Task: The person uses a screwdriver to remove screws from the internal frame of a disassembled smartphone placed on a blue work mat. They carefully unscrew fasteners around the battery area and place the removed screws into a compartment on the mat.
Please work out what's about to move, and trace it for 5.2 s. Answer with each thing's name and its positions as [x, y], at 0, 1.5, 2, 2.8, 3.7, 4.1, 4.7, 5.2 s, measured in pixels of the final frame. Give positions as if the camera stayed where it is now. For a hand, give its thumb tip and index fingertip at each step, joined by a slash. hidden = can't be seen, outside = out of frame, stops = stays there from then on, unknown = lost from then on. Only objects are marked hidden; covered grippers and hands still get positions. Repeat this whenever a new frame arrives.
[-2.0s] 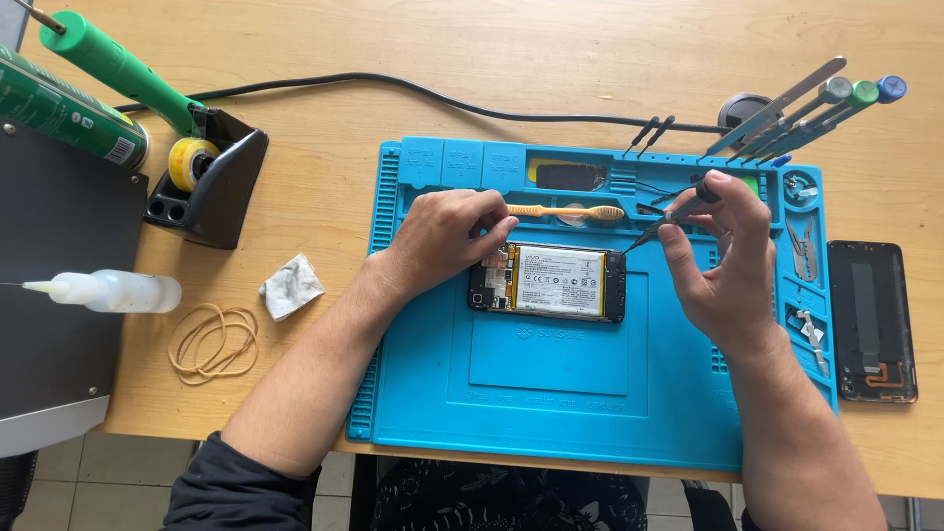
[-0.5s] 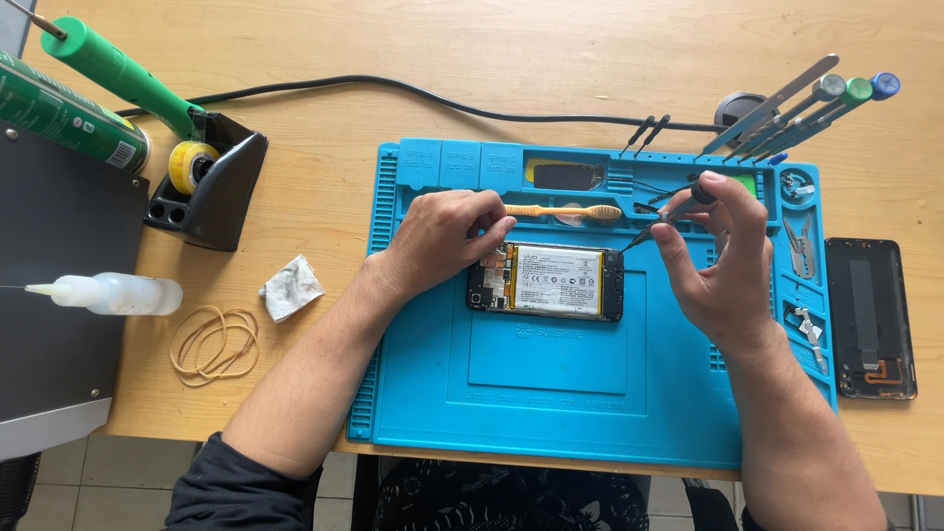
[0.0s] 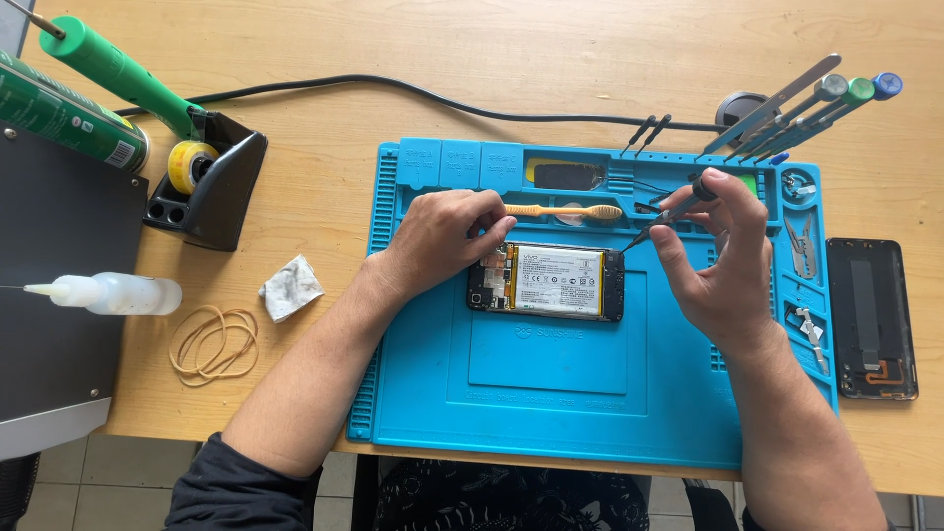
dark precision screwdriver: [668, 215] [668, 217] [667, 217] [669, 214] [669, 214] [669, 218] [668, 216] [704, 193]
right hand: [655, 231]/[705, 179] [658, 228]/[704, 181] [658, 229]/[705, 179] [665, 227]/[705, 178] [670, 225]/[709, 177] [656, 229]/[708, 185] [647, 232]/[701, 178] [669, 221]/[799, 148]

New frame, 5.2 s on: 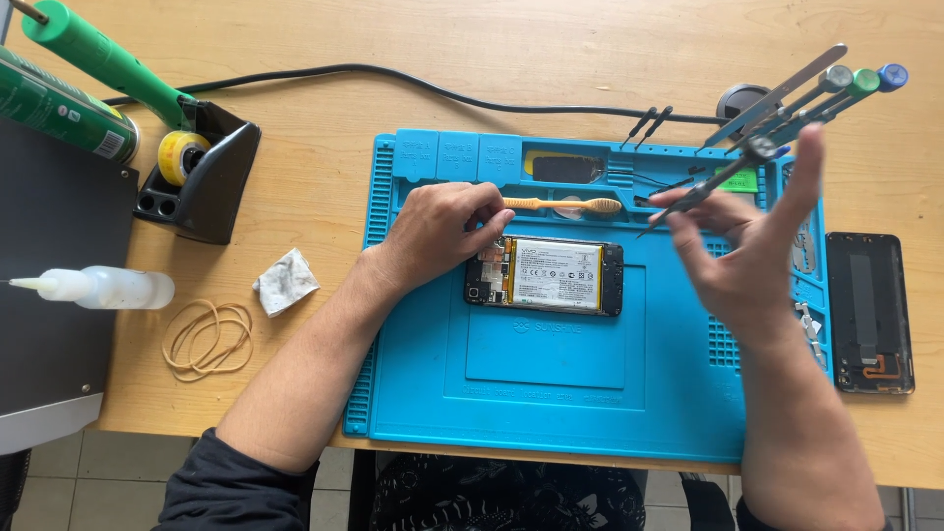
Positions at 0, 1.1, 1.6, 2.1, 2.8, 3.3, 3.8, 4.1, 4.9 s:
dark precision screwdriver: [706, 186] [897, 165] [671, 201] [657, 210] [653, 212] [659, 213] [660, 212] [661, 212] [653, 210]
right hand: [670, 214]/[805, 140] [886, 173]/[876, 168] [642, 225]/[729, 166] [634, 231]/[696, 179] [628, 225]/[699, 175] [634, 228]/[705, 179] [634, 227]/[697, 195] [635, 226]/[699, 197] [628, 227]/[683, 182]

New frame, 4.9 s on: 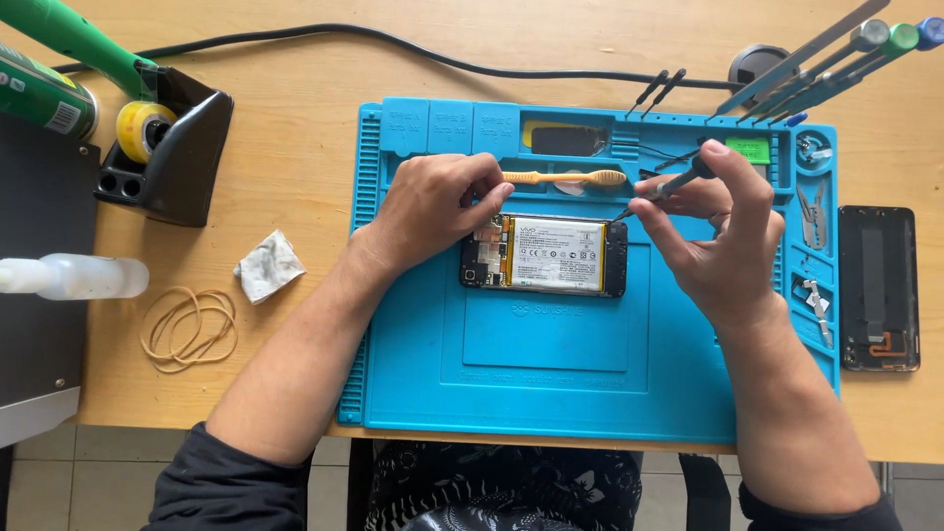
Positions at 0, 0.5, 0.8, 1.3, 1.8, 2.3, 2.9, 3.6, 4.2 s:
dark precision screwdriver: [665, 187] [670, 182] [675, 187] [667, 173] [681, 199] [686, 193] [675, 219] [667, 187] [676, 184]
left hand: [510, 191]/[493, 191] [509, 190]/[495, 190] [509, 188]/[493, 192] [508, 185]/[488, 191] [509, 191]/[488, 195] [631, 225]/[625, 207] [614, 221]/[612, 222] [601, 204]/[610, 181] [530, 154]/[537, 139]
right hand: [636, 206]/[701, 156] [642, 196]/[708, 144] [650, 201]/[717, 157] [654, 195]/[706, 131] [670, 205]/[685, 191] [652, 208]/[663, 206] [658, 230]/[660, 218] [648, 200]/[707, 146] [643, 202]/[720, 136]

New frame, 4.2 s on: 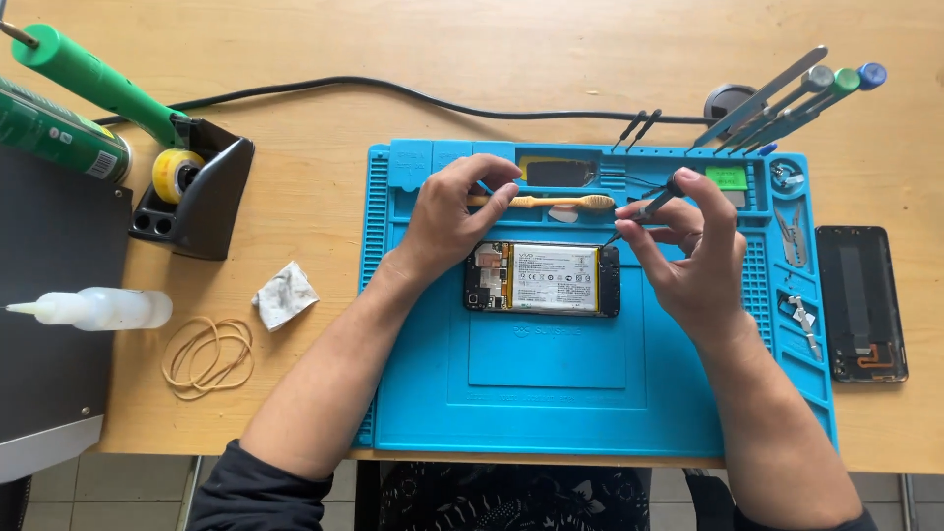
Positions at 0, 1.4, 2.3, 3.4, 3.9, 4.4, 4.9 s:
left hand: [518, 187]/[524, 173] [519, 193]/[522, 190] [519, 195]/[524, 193] [658, 203]/[693, 175] [665, 219]/[701, 197] [656, 220]/[679, 187] [650, 218]/[687, 181]
right hand: [622, 227]/[683, 168] [627, 229]/[686, 172] [624, 233]/[689, 180] [619, 226]/[624, 207] [625, 227]/[700, 171] [627, 227]/[690, 171] [627, 232]/[683, 172]

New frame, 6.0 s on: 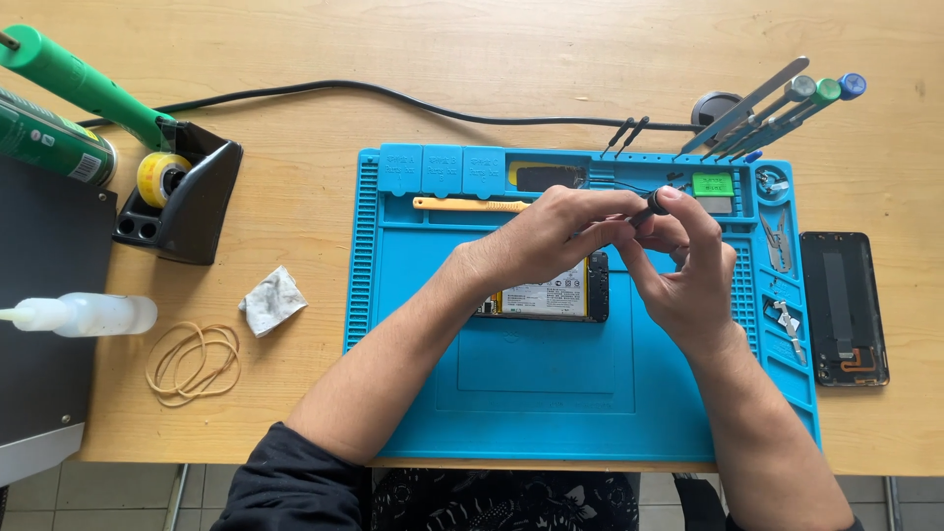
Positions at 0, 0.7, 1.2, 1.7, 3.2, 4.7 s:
left hand: [630, 230]/[668, 203] [641, 229]/[666, 218] [641, 225]/[663, 212] [652, 219]/[672, 210] [649, 221]/[655, 212] [650, 226]/[620, 217]
right hand: [617, 241]/[666, 190] [628, 240]/[681, 193] [625, 234]/[684, 176] [625, 231]/[681, 183] [625, 235]/[680, 185] [626, 237]/[662, 191]

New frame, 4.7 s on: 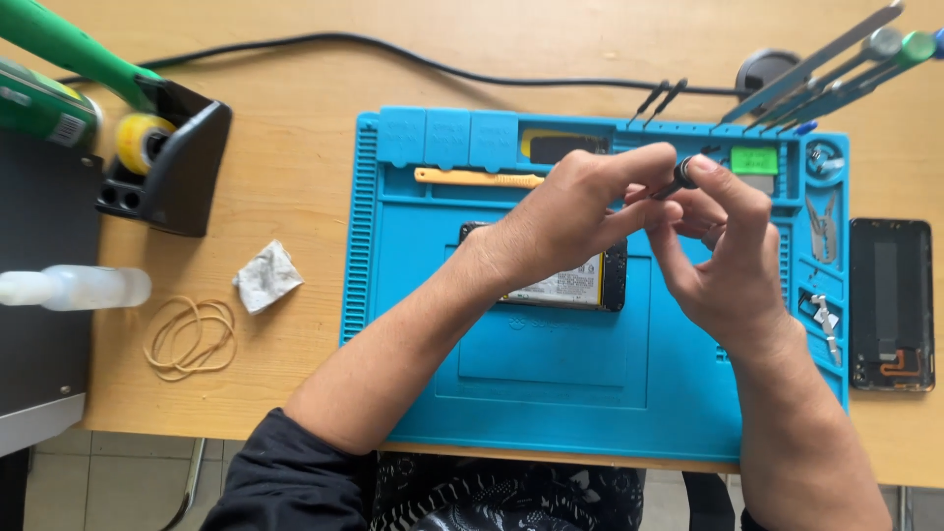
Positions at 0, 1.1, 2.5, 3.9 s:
left hand: [678, 211]/[643, 200] [502, 152]/[512, 102] [504, 150]/[511, 126] [505, 150]/[511, 130]
right hand: [649, 220]/[696, 170] [651, 212]/[723, 154] [637, 221]/[696, 166] [647, 218]/[705, 162]

